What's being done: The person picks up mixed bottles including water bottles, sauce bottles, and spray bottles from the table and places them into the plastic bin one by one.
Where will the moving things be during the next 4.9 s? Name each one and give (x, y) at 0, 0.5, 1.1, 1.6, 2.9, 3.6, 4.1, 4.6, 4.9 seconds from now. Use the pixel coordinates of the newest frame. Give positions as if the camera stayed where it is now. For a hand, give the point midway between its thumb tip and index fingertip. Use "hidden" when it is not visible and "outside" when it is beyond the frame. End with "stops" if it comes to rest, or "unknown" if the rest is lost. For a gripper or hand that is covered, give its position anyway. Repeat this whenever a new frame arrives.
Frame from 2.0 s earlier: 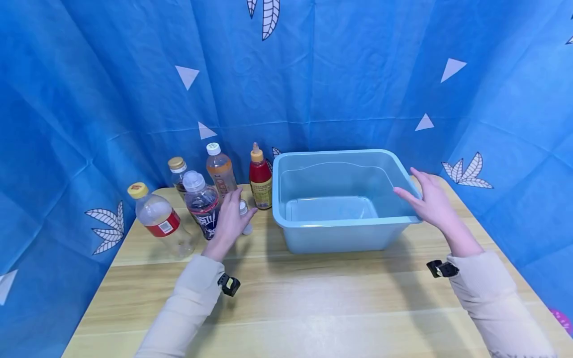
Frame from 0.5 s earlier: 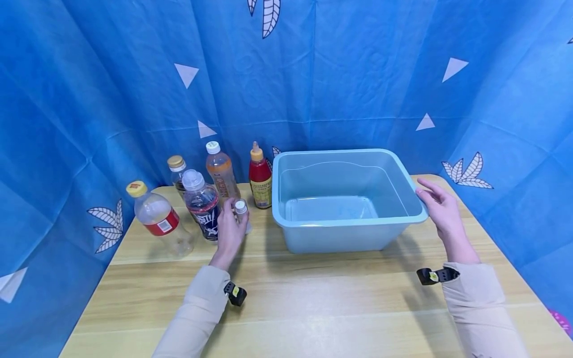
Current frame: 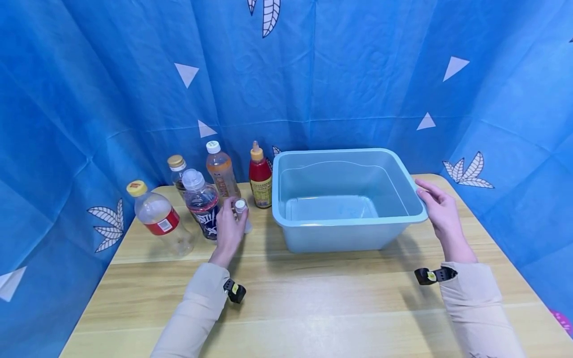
small clear spray bottle: (244, 217) (244, 217) (246, 211) (249, 202) (282, 166) (307, 153) (319, 155) (331, 160) (338, 162)
left hand: (238, 204) (239, 205) (240, 197) (244, 187) (280, 144) (308, 131) (321, 134) (332, 141) (340, 144)

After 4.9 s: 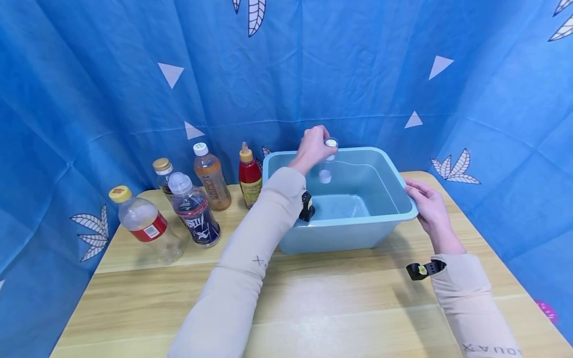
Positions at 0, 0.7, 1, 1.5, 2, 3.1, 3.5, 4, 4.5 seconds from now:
small clear spray bottle: (328, 162) (339, 169) (341, 171) (344, 175) (350, 184) (348, 190) stops
left hand: (330, 144) (342, 153) (344, 157) (348, 162) (352, 172) (350, 179) stops

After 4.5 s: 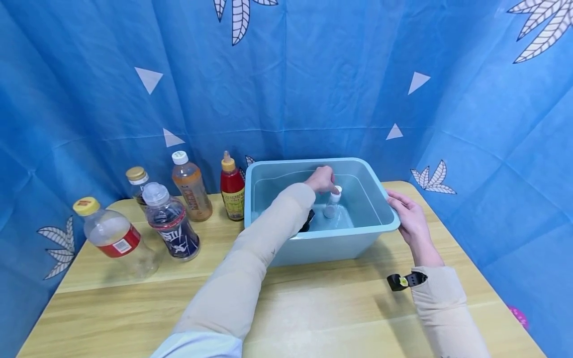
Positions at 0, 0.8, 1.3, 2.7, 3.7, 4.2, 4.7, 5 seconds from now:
left hand: (334, 189) (331, 168) (325, 150) (288, 157) (233, 188) (201, 202) (169, 208) (156, 206)

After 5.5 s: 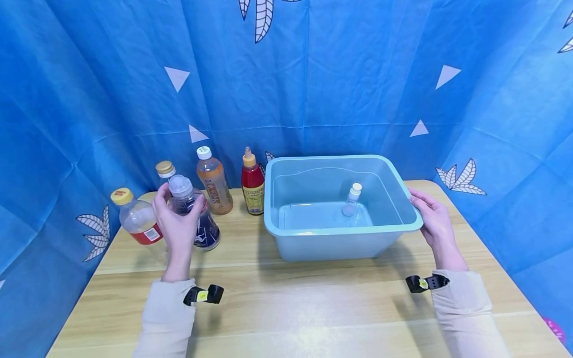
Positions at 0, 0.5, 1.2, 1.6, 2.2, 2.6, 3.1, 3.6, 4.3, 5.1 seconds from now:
sports drink bottle with dark blue label: (195, 214) (195, 214) (195, 213) (196, 214) (200, 212) (205, 205) (209, 201) (210, 191) (221, 173) (264, 149)
left hand: (178, 190) (175, 185) (177, 184) (179, 183) (186, 177) (193, 170) (200, 157) (207, 136) (225, 112) (272, 89)

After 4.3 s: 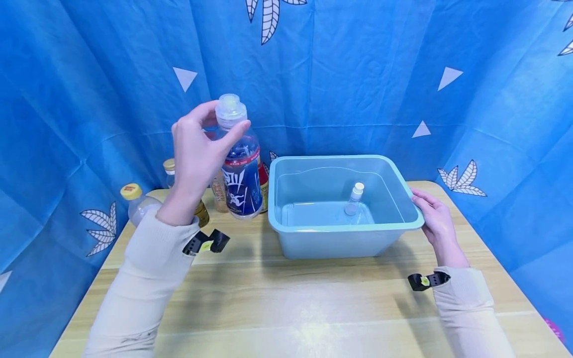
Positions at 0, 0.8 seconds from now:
sports drink bottle with dark blue label: (239, 161) (275, 143)
left hand: (234, 110) (279, 88)

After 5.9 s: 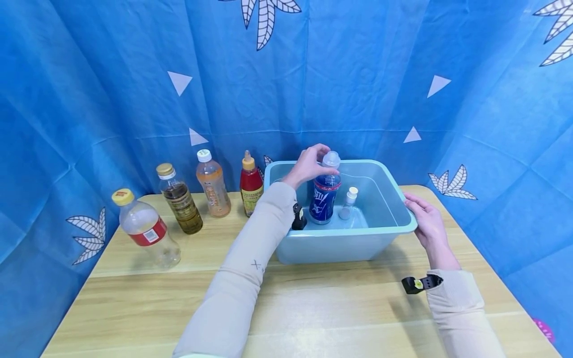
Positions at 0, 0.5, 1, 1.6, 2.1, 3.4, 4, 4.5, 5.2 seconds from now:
left hand: (331, 161) (333, 154) (329, 144) (319, 142) (310, 150) (240, 175) (188, 177) (143, 179) (113, 190)

